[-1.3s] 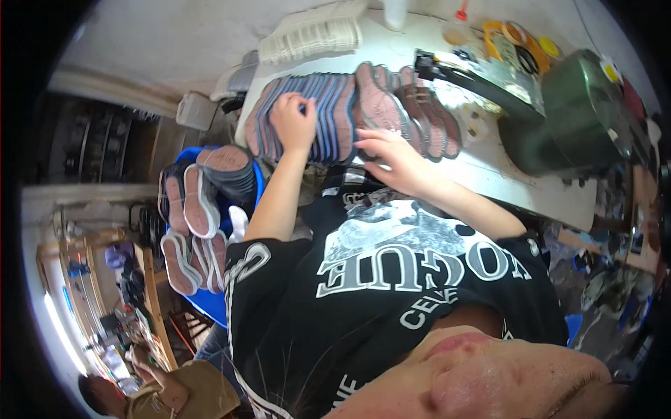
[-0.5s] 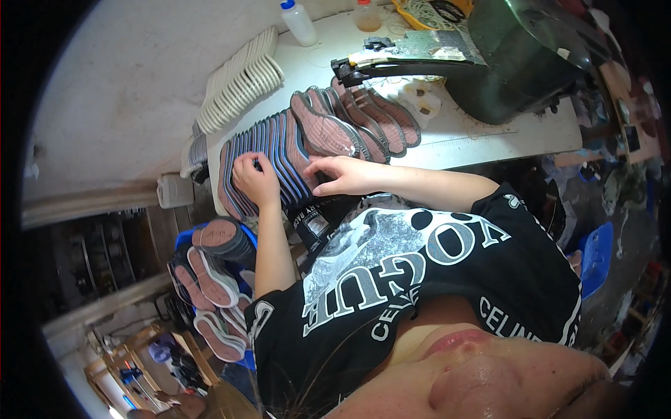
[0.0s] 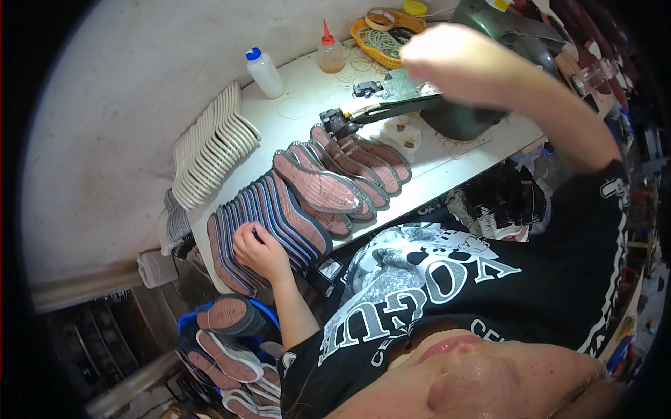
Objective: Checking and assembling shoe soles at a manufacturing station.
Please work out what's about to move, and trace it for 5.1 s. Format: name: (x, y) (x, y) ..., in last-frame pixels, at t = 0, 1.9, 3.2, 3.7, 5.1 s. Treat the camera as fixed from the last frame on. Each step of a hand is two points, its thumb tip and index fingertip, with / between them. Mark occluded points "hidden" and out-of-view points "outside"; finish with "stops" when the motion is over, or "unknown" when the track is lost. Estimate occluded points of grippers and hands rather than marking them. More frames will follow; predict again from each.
black scissors: (402, 36) (412, 53) (385, 46) (303, 211) (298, 201)
gray tape roll: hidden (412, 46) (347, 33) (314, 227) (343, 248)
left hand: (259, 229)/(255, 230) (275, 235)/(272, 242) (272, 221)/(268, 225) (319, 235)/(319, 221) (330, 240)/(344, 222)
right hand: (421, 79)/(422, 74) (420, 44)/(411, 48) (356, 27)/(356, 14) (330, 229)/(320, 206) (355, 239)/(352, 234)

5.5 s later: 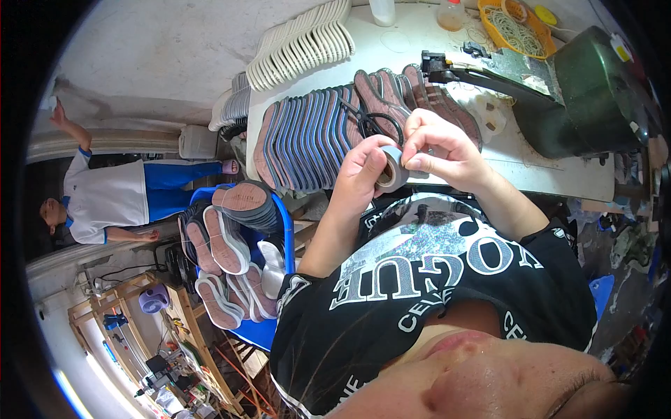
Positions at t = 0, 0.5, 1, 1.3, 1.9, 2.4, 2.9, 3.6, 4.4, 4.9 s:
gray tape roll: (390, 170) (389, 166) (376, 153) (382, 152) (381, 154) (394, 157) (401, 155) (399, 162) (395, 222) (385, 175)
left hand: (376, 152)/(398, 150) (379, 143)/(399, 141) (406, 160)/(382, 135) (413, 159)/(386, 136) (409, 164)/(389, 135) (404, 162)/(399, 146) (409, 162)/(401, 144) (402, 172)/(402, 161) (414, 185)/(418, 178) (377, 135)/(371, 130)
right hand: (408, 174)/(403, 156) (402, 157)/(401, 153) (400, 151)/(404, 149) (401, 142)/(404, 135) (396, 139)/(394, 125) (402, 130)/(400, 119) (404, 148)/(407, 141) (404, 159)/(403, 154) (423, 146)/(427, 144) (391, 191)/(401, 184)

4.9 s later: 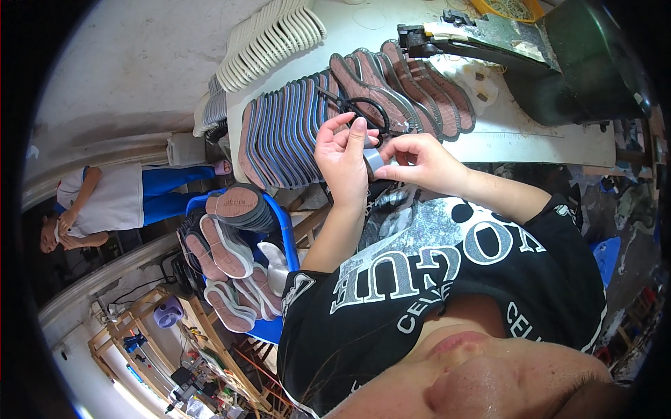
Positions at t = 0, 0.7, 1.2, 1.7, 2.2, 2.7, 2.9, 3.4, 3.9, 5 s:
black scissors: (353, 108) (353, 108) (338, 107) (324, 108) (481, 134) (480, 177) (475, 178) (475, 183) (489, 169) outside
gray tape roll: (373, 162) (381, 156) (381, 172) (386, 200) (389, 183) (416, 193) (419, 197) (420, 199) (411, 193) hidden
small piece of gray tape: hidden hidden hidden hidden hidden hidden hidden hidden (408, 151) (367, 147)
left hand: (359, 121)/(352, 117) (378, 147)/(347, 100) (384, 165)/(350, 104) (391, 194)/(366, 134) (392, 177)/(373, 118) (422, 185)/(416, 121) (424, 191)/(419, 129) (428, 197)/(423, 135) (415, 191)/(405, 133) (354, 145)/(358, 132)
right hand: (381, 180)/(391, 170) (387, 161)/(391, 159) (373, 122)/(360, 104) (354, 113)/(350, 99) (499, 176)/(474, 120) (499, 227)/(468, 169) (494, 227)/(461, 173) (491, 227)/(460, 181) (492, 205)/(479, 171) outside

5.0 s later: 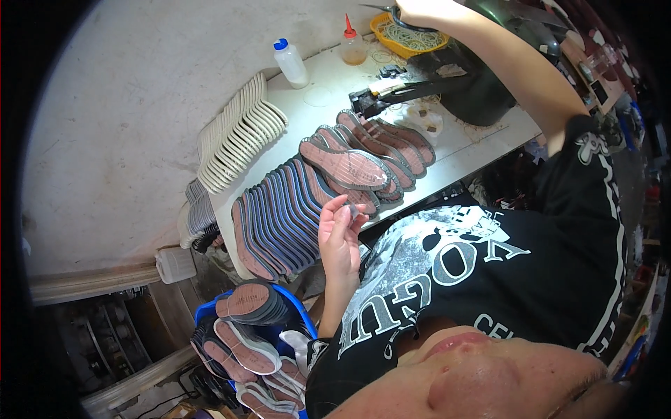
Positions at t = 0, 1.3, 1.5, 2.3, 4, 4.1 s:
black scissors: (399, 15) hidden hidden (427, 28) hidden hidden
small piece of gray tape: (351, 211) (394, 170) (394, 169) (398, 121) (403, 94) (402, 93)
left hand: (341, 212)/(340, 201) (402, 177)/(376, 145) (397, 175)/(373, 141) (397, 127)/(391, 121) (392, 99)/(383, 97) (392, 98)/(383, 97)
right hand: (401, 16)/(405, 14) (406, 170)/(407, 160) (401, 170)/(402, 161) (404, 125)/(408, 119) (408, 97)/(421, 109) (408, 96)/(421, 109)

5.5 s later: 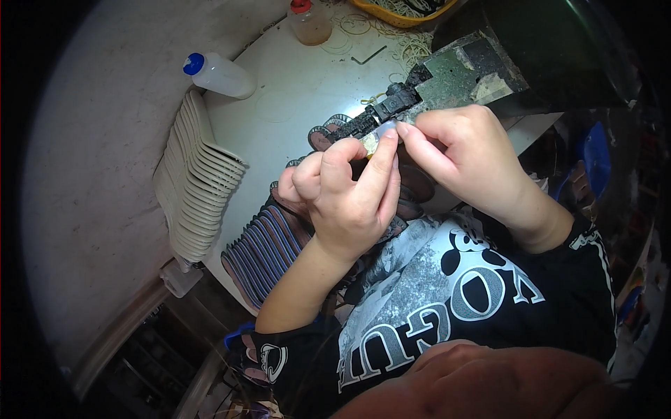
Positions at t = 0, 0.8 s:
right hand: (408, 136)/(428, 150) (415, 171)/(423, 166)

